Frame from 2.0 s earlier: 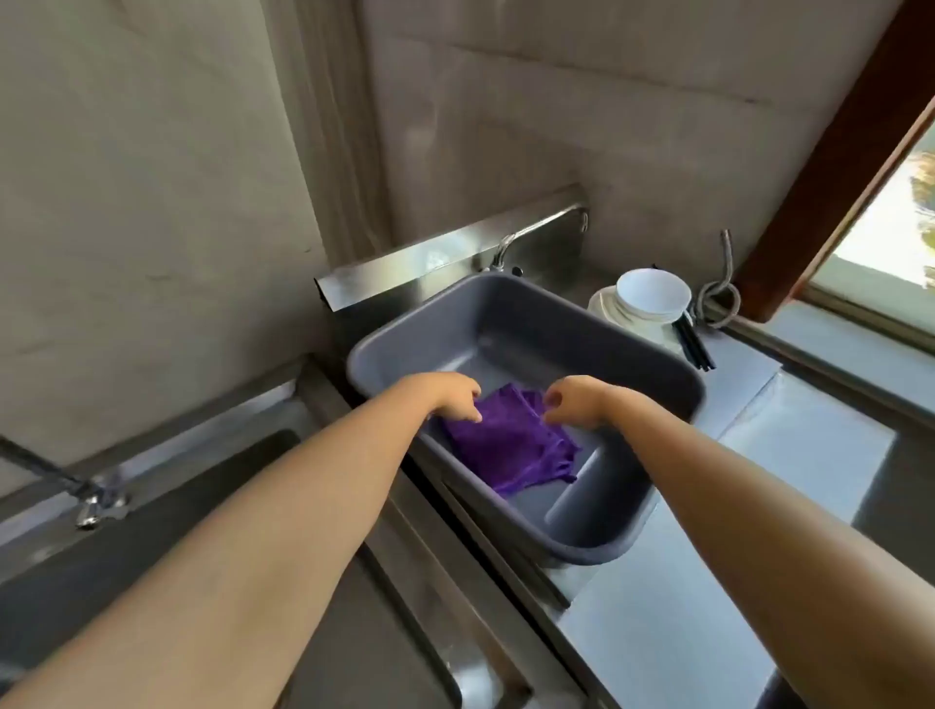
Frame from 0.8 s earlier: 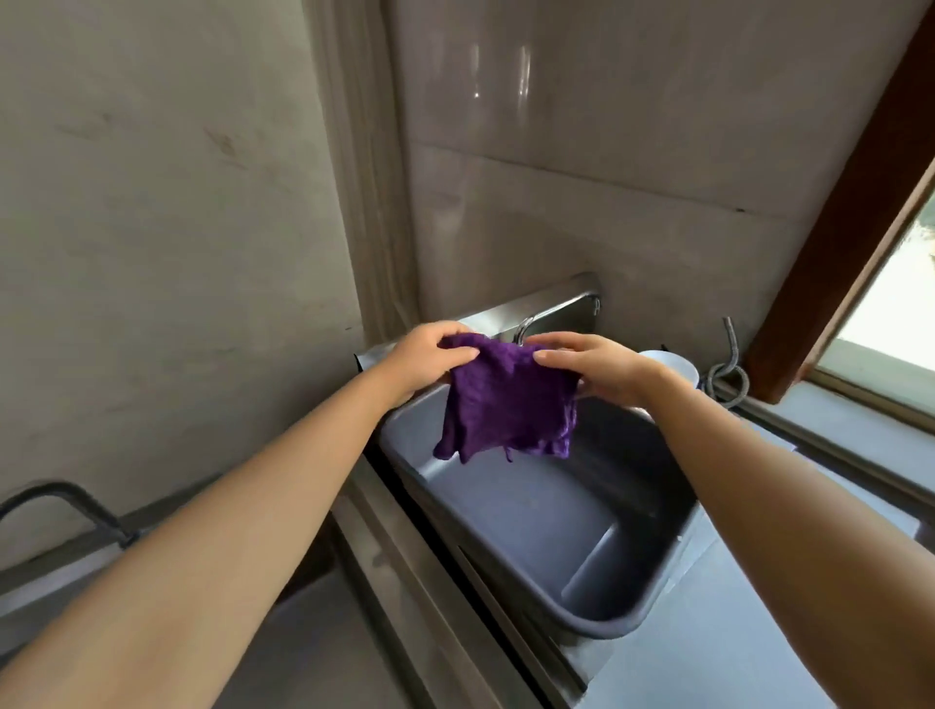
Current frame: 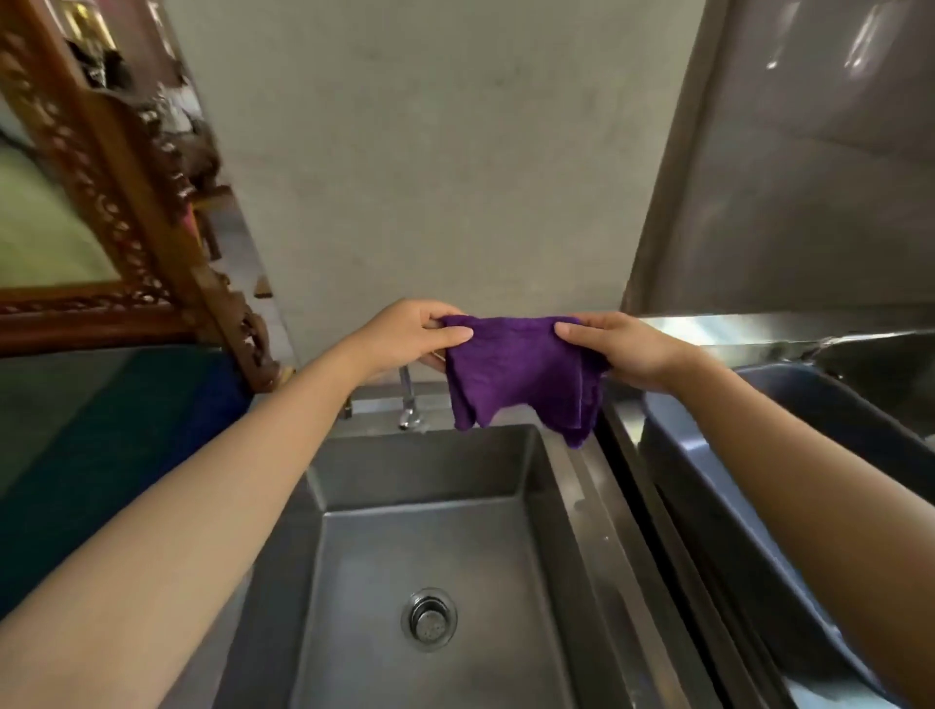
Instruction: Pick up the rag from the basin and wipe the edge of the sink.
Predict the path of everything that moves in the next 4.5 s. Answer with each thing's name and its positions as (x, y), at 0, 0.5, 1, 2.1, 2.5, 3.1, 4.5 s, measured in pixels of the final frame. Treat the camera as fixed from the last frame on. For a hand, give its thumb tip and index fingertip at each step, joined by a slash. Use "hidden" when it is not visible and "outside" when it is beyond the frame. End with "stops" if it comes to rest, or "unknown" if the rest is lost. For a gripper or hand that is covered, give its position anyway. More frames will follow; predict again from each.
purple rag: (523, 368) (302, 521) (275, 532) (322, 429) (367, 428) (285, 446) (219, 594)
left hand: (468, 337)/(480, 330) (245, 490)/(260, 478) (217, 487)/(227, 475) (236, 476)/(235, 454) (236, 477)/(233, 454) (238, 479)/(234, 456) outside
right hand: (555, 330)/(542, 344) (324, 478)/(313, 487) (294, 488)/(287, 496) (305, 439)/(311, 423) (349, 427)/(367, 421) (267, 448)/(268, 434) (207, 563)/(204, 548)

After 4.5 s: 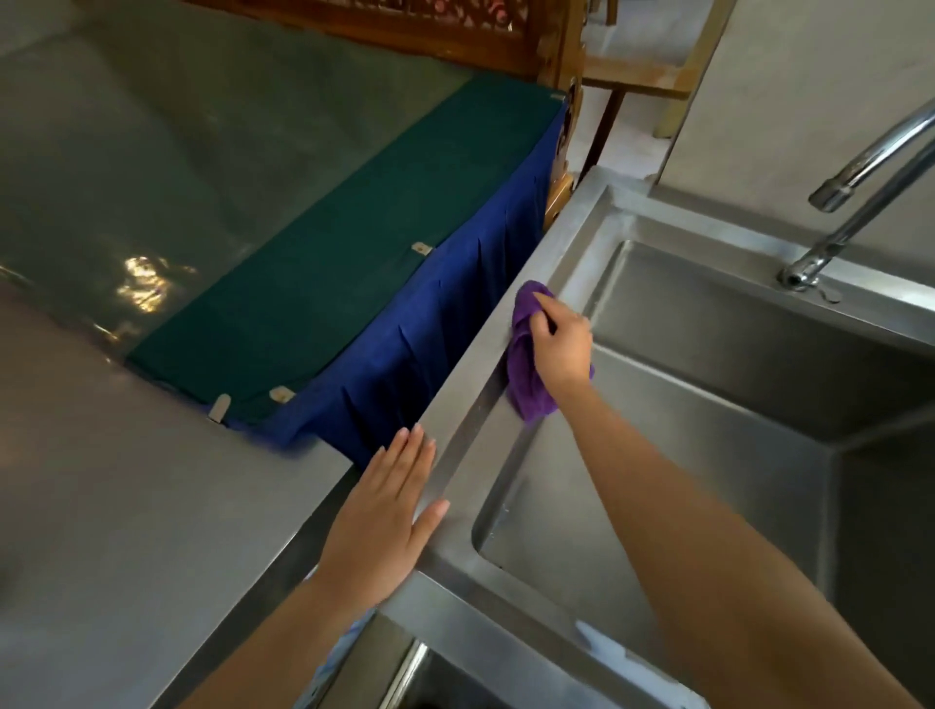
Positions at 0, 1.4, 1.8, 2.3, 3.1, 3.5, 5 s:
purple rag: (532, 354) (449, 493) (499, 605) (425, 535) (452, 576) (491, 604) outside
left hand: (443, 491)/(427, 440) (416, 565)/(392, 501) (408, 587)/(381, 518) (347, 611)/(330, 524) (423, 489)/(431, 437) (435, 470)/(450, 417) (634, 668)/(626, 597)
right hand: (538, 316)/(533, 299) (445, 508)/(426, 462) (486, 581)/(460, 554) (399, 552)/(379, 515) (391, 609)/(371, 573) (448, 638)/(426, 589) outside

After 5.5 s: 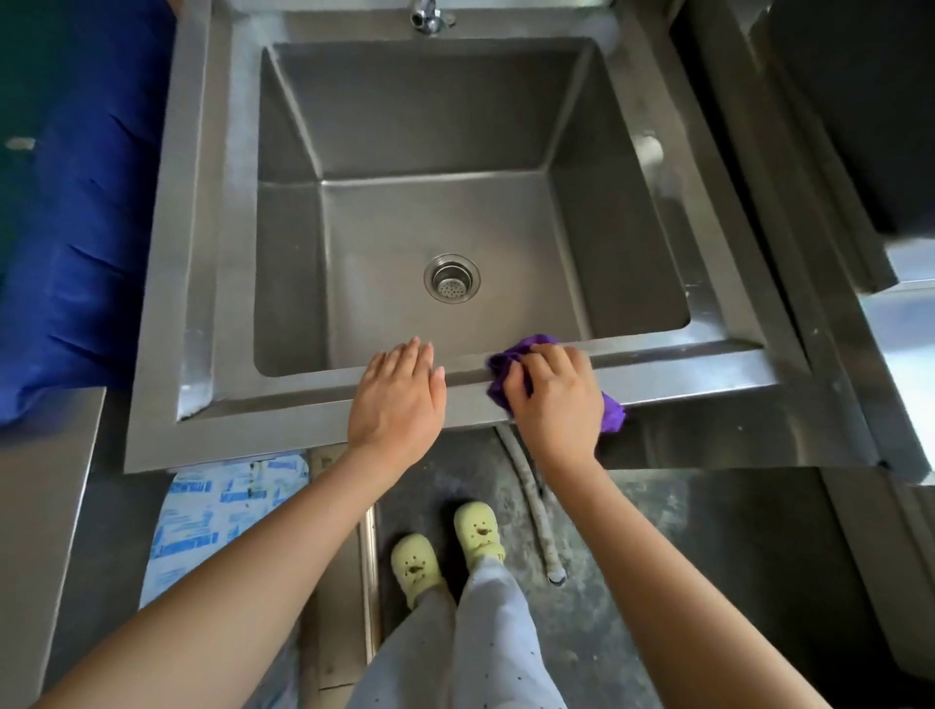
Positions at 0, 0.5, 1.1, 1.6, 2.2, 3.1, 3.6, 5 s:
purple rag: (541, 379) (627, 368) (712, 345) (720, 314) (717, 272) (655, 144) (642, 94) (598, 33)
left hand: (435, 365)/(423, 337) (438, 371)/(422, 340) (610, 351)/(585, 314) (725, 287)/(718, 267) (700, 281)/(717, 276) (648, 154)/(662, 135) (634, 102)/(648, 85) (498, 63)/(470, 6)
right hand: (522, 360)/(520, 369) (614, 349)/(614, 360) (703, 328)/(704, 321) (757, 275)/(722, 278) (729, 291)/(742, 268) (677, 181)/(713, 143) (667, 157)/(709, 121) (592, 45)/(614, 8)

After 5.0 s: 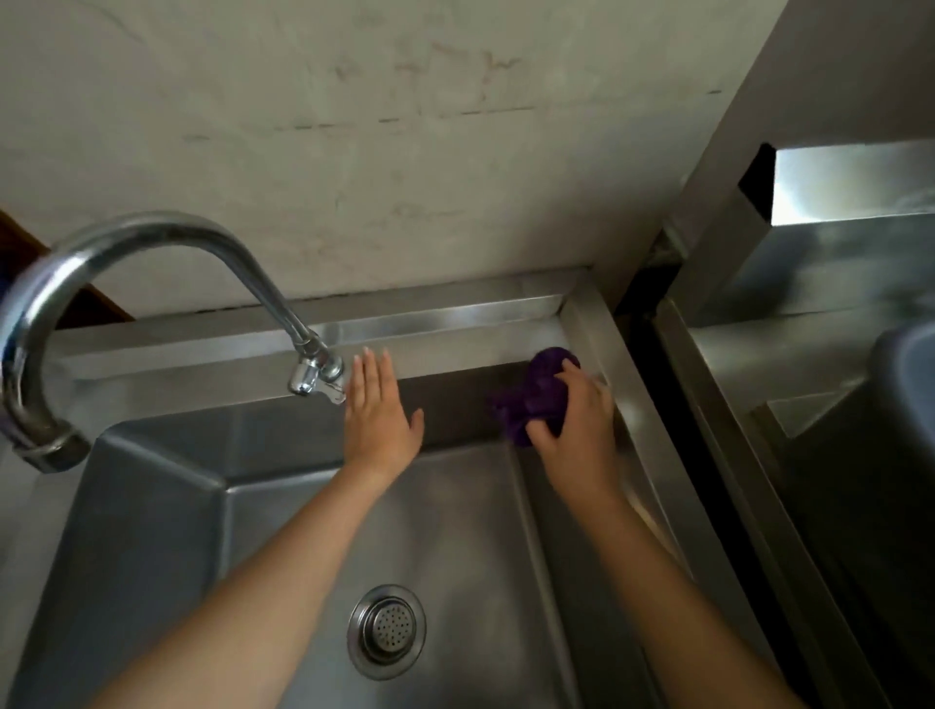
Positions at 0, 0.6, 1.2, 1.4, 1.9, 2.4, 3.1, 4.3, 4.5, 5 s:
purple rag: (538, 398) (448, 350) (448, 332) (469, 334) (536, 298) (546, 351) (568, 316) (523, 331) (520, 343) (560, 426)
left hand: (418, 404)/(378, 347) (410, 429)/(371, 351) (418, 388)/(374, 344) (430, 339)/(399, 302) (483, 329)/(464, 291) (484, 331)/(465, 288) (484, 330)/(465, 288) (438, 351)/(424, 311) stops
right hand: (532, 416)/(555, 367) (452, 392)/(447, 337) (425, 348)/(437, 308) (471, 365)/(475, 334) (510, 315)/(528, 281) (539, 384)/(542, 360) (557, 338)/(560, 314) (508, 350)/(509, 323) (521, 362)/(510, 330) (550, 459)/(542, 429)

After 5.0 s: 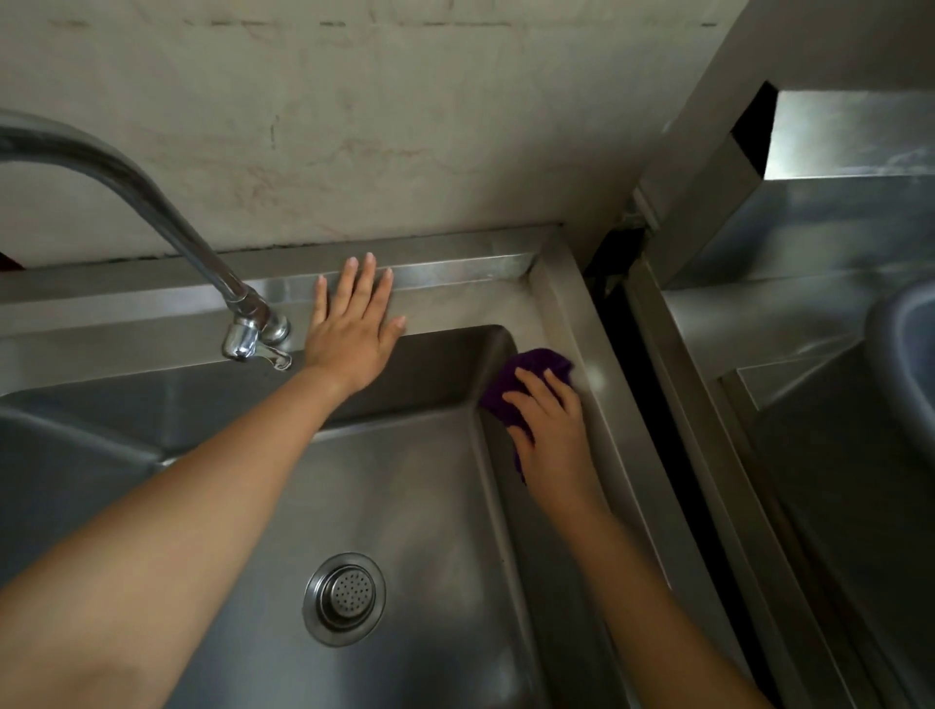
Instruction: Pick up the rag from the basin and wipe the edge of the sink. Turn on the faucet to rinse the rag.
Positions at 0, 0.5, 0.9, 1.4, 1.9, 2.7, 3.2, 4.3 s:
purple rag: (526, 392) (450, 453) (304, 526) (201, 512) (153, 475) (155, 476) (154, 468) (176, 475)
small chrome faucet handle: (276, 357) (276, 357) (276, 357) (276, 357) (252, 350) stops
left hand: (397, 314)/(381, 267) (438, 406)/(460, 410) (264, 510)/(261, 467) (161, 485)/(166, 466) (137, 450)/(128, 421) (135, 454)/(129, 424) (133, 447)/(124, 418) (125, 441)/(160, 417)
right hand: (515, 427)/(507, 396) (458, 418)/(462, 381) (318, 442)/(286, 483) (231, 421)/(249, 422) (207, 327)/(254, 366) (223, 329)/(249, 347) (223, 331)/(250, 343) (173, 456)/(181, 418)

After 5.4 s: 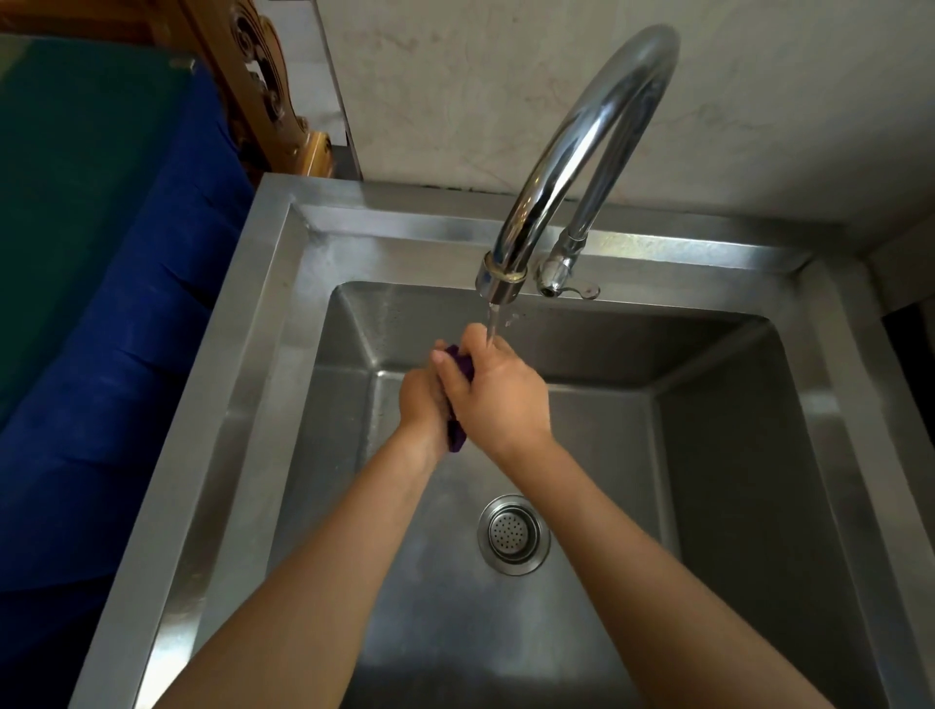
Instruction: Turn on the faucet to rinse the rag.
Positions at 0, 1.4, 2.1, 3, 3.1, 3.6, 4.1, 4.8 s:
purple rag: (459, 395) (498, 385) (493, 366) (486, 392) (481, 390) (494, 400) (498, 407) (482, 381)
left hand: (444, 349)/(472, 369) (449, 335)/(473, 343) (437, 342)/(453, 339) (435, 345)/(448, 345) (431, 343)/(448, 340) (484, 339)/(499, 373) (483, 340)/(501, 355) (455, 324)/(467, 320)
right hand: (438, 350)/(463, 352) (540, 348)/(527, 346) (547, 343)/(542, 339) (533, 387)/(522, 367) (534, 382)/(533, 374) (513, 319)/(498, 332) (519, 344)/(474, 344) (479, 386)/(484, 355)

